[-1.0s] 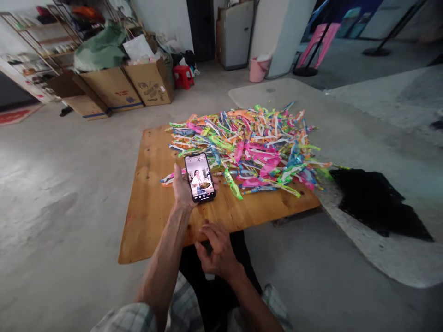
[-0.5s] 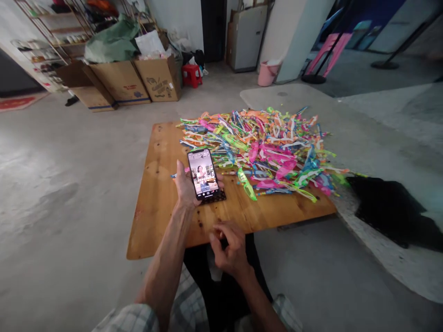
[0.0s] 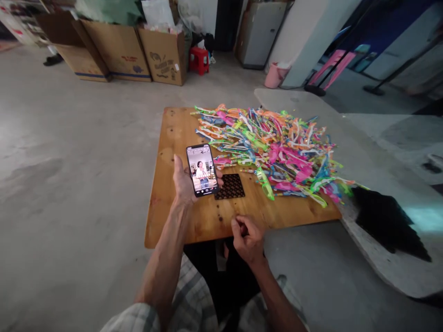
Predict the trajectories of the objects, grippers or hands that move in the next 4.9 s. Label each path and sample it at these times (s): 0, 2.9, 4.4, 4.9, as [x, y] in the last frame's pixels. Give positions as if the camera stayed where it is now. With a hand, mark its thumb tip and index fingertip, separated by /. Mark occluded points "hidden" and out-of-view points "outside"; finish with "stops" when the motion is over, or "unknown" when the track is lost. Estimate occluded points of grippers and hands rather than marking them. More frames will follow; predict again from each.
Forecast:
black smartphone: [202, 170] [227, 171] [225, 176] [224, 177]
left hand: [178, 156]/[212, 154] [206, 153]/[234, 156] [202, 158]/[239, 167] [200, 160]/[236, 165]
right hand: [235, 220]/[234, 221] [235, 206]/[236, 202] [239, 209]/[235, 207] [238, 210]/[235, 207]

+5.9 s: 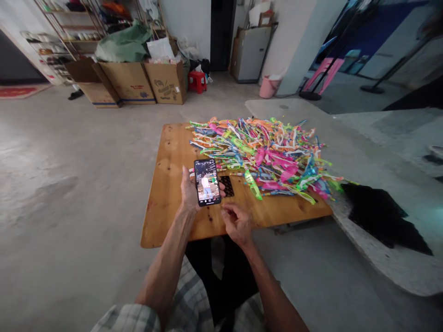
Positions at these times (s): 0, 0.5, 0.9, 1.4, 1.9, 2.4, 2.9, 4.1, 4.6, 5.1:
black smartphone: [207, 183] [205, 182] [202, 181] [202, 182] [203, 183] [202, 183] [199, 183] stops
left hand: [187, 168]/[217, 172] [185, 170]/[215, 173] [181, 170]/[212, 173] [180, 170]/[212, 172] [180, 171]/[212, 174] [180, 172]/[212, 174] [177, 173]/[208, 174] stops
right hand: [224, 211]/[222, 208] [224, 211]/[222, 209] [224, 211]/[222, 209] [224, 211]/[222, 209] [223, 211]/[222, 209] [224, 212]/[222, 209] [223, 212]/[222, 210] [216, 208]/[215, 197] stops

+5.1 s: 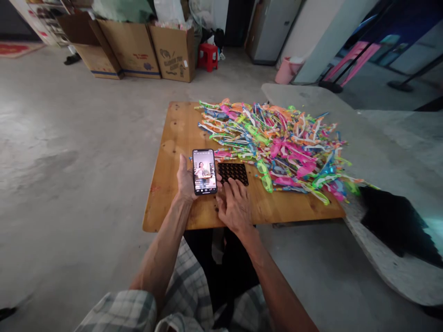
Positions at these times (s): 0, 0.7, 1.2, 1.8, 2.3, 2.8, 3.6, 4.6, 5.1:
right hand: [221, 198]/[224, 184] [227, 201]/[230, 191] [223, 207]/[231, 189] [202, 212]/[208, 192] [196, 209]/[203, 188] [197, 194]/[205, 174] [202, 213]/[207, 194] unknown

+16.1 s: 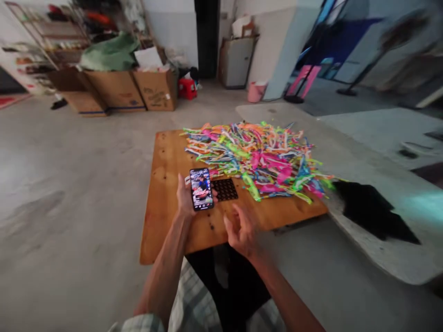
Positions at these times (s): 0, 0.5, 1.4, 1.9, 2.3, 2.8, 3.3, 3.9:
right hand: [226, 219]/[231, 205] [204, 230]/[206, 207] [196, 227]/[200, 205] [192, 226]/[199, 201] [190, 216]/[197, 193] [200, 220]/[206, 197] [196, 229]/[200, 205] [196, 230]/[201, 207]

